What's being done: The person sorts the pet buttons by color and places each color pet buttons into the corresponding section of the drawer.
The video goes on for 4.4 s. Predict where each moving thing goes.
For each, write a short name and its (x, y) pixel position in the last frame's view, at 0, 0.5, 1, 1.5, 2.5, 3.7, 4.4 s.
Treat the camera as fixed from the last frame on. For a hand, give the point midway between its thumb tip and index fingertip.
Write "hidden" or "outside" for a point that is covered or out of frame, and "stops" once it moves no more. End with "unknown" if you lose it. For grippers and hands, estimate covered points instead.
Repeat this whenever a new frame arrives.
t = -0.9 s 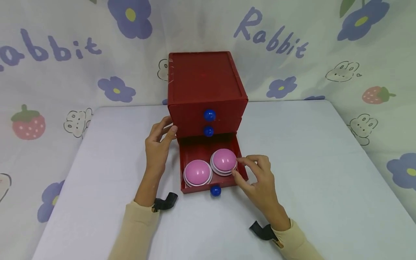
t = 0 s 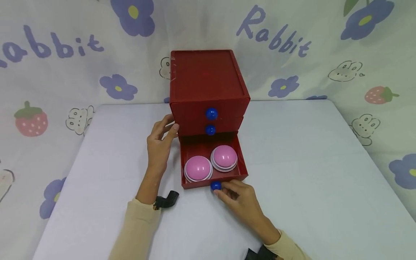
red drawer with blue knob: (213, 166) (212, 159) (213, 156) (212, 153) (211, 148) (210, 144) (209, 144)
right hand: (211, 193) (209, 184) (208, 178) (208, 174) (206, 163) (205, 156) (205, 154)

